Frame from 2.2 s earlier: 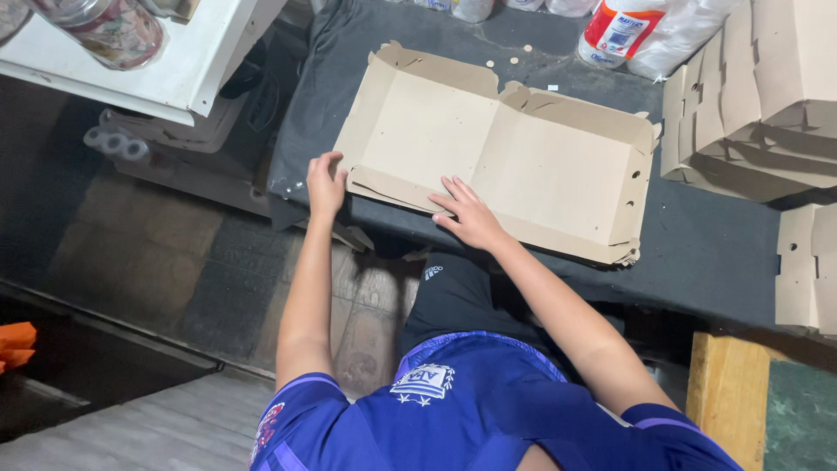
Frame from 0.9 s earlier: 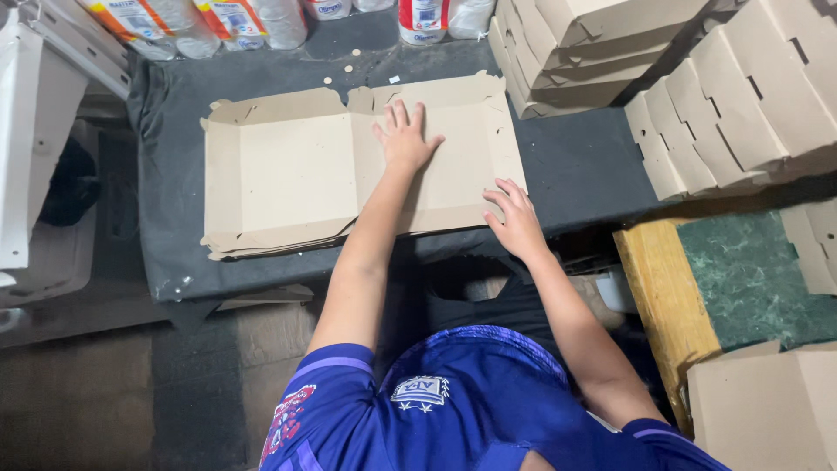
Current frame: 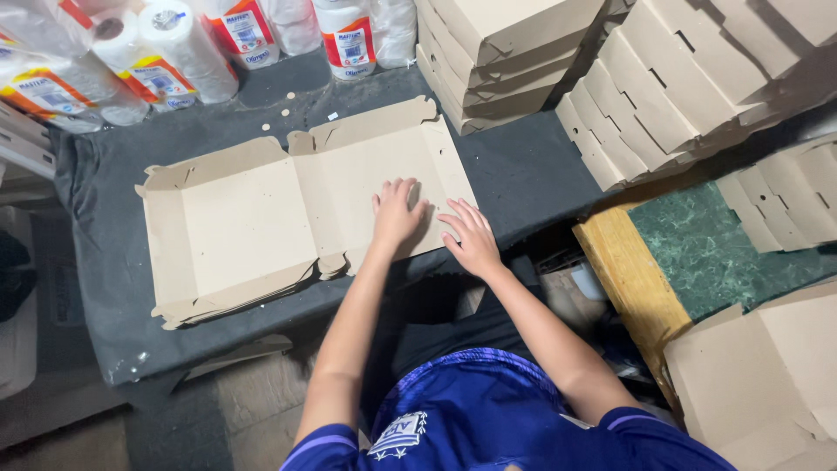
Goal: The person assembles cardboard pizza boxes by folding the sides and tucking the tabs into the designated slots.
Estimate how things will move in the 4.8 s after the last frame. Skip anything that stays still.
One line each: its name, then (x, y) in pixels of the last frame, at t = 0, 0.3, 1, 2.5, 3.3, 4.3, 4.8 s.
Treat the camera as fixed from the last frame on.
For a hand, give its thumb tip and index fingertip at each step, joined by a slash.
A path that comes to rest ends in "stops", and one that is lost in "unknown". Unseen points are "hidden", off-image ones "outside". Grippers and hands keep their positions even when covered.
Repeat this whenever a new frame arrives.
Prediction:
brown cardboard pizza box: (521, 21) (521, 21) (525, 20) (400, 122) (367, 170) (331, 164) (320, 179)
left hand: (428, 202)/(416, 178) (446, 222)/(435, 198) (444, 221)/(434, 198) (427, 220)/(418, 199) (407, 206)/(377, 173) (292, 270)/(221, 254) (267, 292)/(230, 294)
right hand: (441, 234)/(437, 216) (457, 205)/(452, 188) (479, 75)/(493, 22) (462, 174)/(492, 116) (426, 204)/(434, 163) (498, 142)/(494, 126) (444, 178)/(453, 170)

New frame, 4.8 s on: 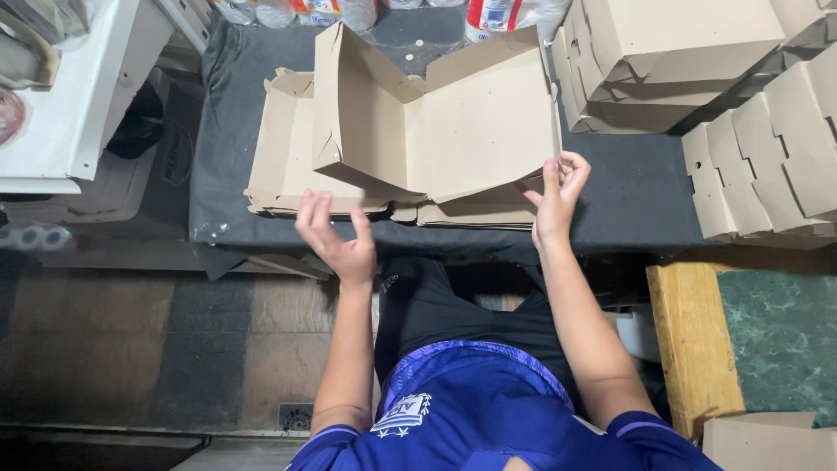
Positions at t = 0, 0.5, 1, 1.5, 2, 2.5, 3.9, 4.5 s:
left hand: (357, 205)/(329, 193) (413, 191)/(414, 193) (412, 184)/(406, 184) (407, 178)/(404, 181) (405, 176)/(403, 180) (401, 176)/(398, 179) (409, 181)/(401, 184) (524, 208)/(532, 195)
right hand: (555, 160)/(566, 156) (540, 150)/(557, 147) (503, 155)/(540, 141) (499, 155)/(537, 141) (501, 156)/(538, 139) (500, 159)/(539, 139) (503, 197)/(535, 170) (527, 193)/(544, 181)

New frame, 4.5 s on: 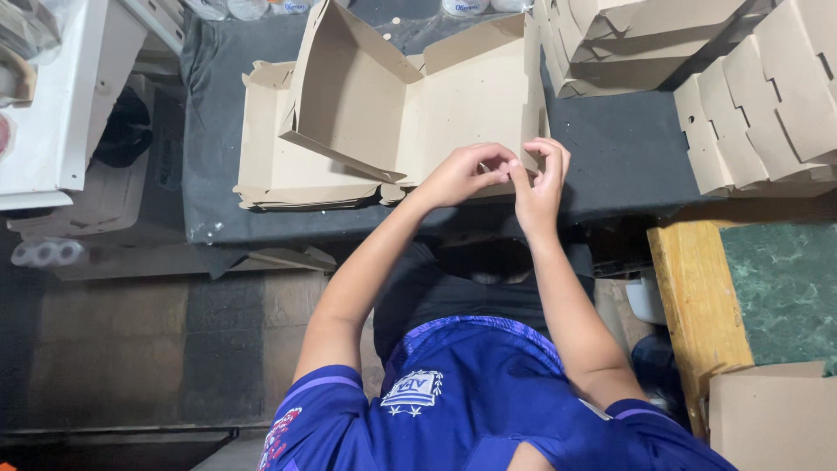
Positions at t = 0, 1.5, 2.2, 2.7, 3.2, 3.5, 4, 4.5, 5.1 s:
brown cardboard pizza box: (421, 107) (429, 110) (429, 111) (423, 116) (421, 115) (432, 116) (424, 109) (409, 100) (403, 100)
left hand: (510, 176)/(517, 163) (517, 119)/(522, 95) (535, 73)/(548, 48) (522, 65)/(523, 67) (486, 63)/(488, 33) (421, 61)/(429, 43) (402, 59)/(405, 68) (400, 56)/(398, 62) (391, 66)/(390, 65)
right hand: (512, 162)/(528, 148) (546, 196)/(559, 164) (547, 213)/(556, 182) (541, 220)/(549, 188) (549, 222)/(563, 189) (566, 215)/(575, 182) (562, 181)/(576, 150) (516, 156)/(523, 119) (541, 137)/(550, 103)

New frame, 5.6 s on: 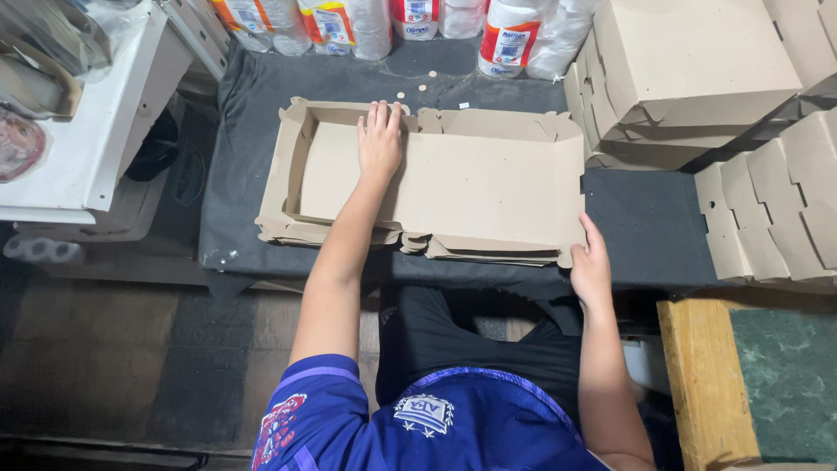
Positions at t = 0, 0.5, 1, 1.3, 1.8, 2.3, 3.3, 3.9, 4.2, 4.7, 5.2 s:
brown cardboard pizza box: (429, 177) (421, 179) (419, 187) (427, 188) (421, 189) (420, 186) (423, 186) (419, 187) stops
left hand: (394, 132)/(397, 106) (381, 162)/(372, 126) (302, 148)/(291, 134) (301, 143)/(293, 139) (298, 137)/(296, 138) (289, 168)/(279, 152) (281, 192)/(279, 191) (283, 190)/(277, 193) (282, 198)/(270, 198) (257, 219)/(250, 210) (293, 203)/(281, 188)
right hand: (576, 255)/(582, 214) (559, 243)/(568, 216) (445, 208)/(431, 195) (358, 210)/(349, 198) (347, 203)/(338, 185) (344, 208)/(339, 185) (335, 231)/(333, 186) stops

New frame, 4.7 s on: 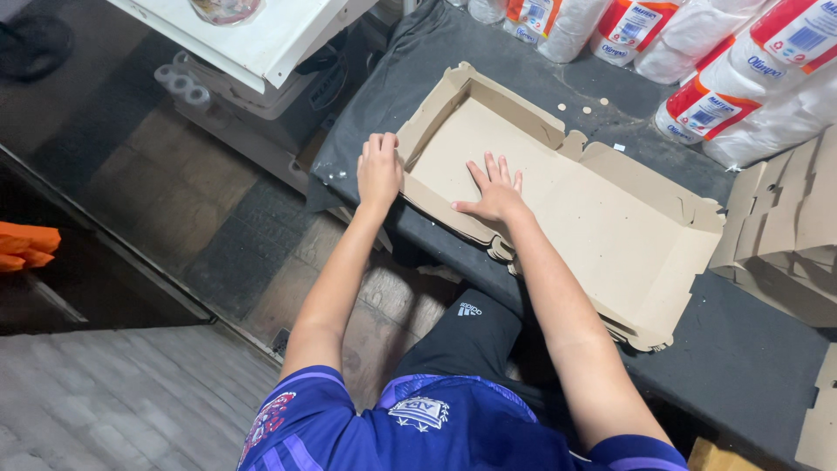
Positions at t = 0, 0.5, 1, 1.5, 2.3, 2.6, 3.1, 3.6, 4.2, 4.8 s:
left hand: (394, 159)/(393, 149) (426, 160)/(424, 141) (441, 133)/(437, 125) (442, 112)/(442, 96) (471, 174)/(473, 161) (504, 231)/(509, 208) (583, 310)/(592, 287) (582, 316)/(587, 290) (581, 333)/(586, 291) (579, 325)/(578, 281)
right hand: (449, 207)/(468, 164) (450, 206)/(469, 163) (449, 206)/(469, 162) (452, 205)/(470, 162) (461, 209)/(474, 166) (505, 196)/(497, 171) (580, 252)/(578, 232) (623, 305)/(637, 286) (611, 313)/(626, 295) (605, 305)/(619, 285)

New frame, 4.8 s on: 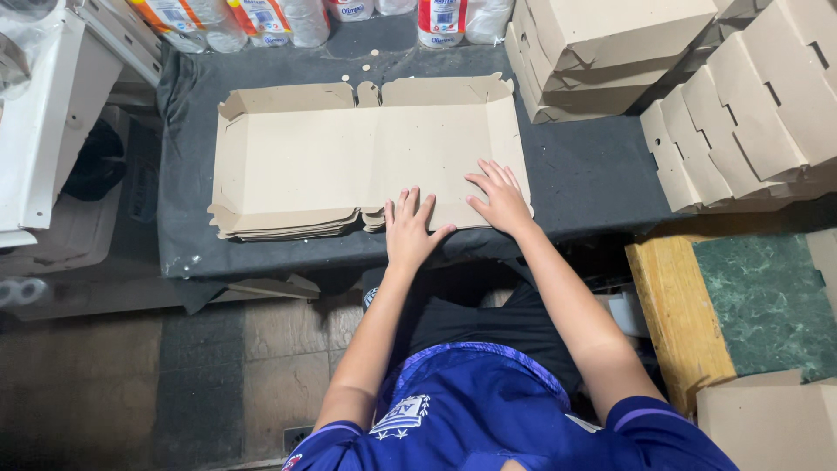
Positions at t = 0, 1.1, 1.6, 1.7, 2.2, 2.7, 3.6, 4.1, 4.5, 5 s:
brown cardboard pizza box: (617, 29) (617, 29) (617, 29) (617, 29) (609, 13) (526, 37) (430, 126) (432, 127) (430, 137) (429, 124)
left hand: (456, 229)/(433, 196) (506, 213)/(496, 209) (505, 212)/(496, 209) (505, 212)/(496, 210) (504, 213)/(494, 211) (502, 215)/(493, 212) (482, 198)/(458, 146) (470, 197)/(459, 152) (422, 201)/(402, 175) (320, 181)/(294, 164)
right hand: (465, 199)/(464, 177) (555, 86)/(584, 48) (551, 70)/(567, 24) (549, 74)/(566, 27) (567, 76)/(558, 44) (543, 109)/(541, 74) (472, 179)/(498, 136) (480, 175)/(502, 134) (514, 155)/(538, 123) (554, 146)/(573, 141)

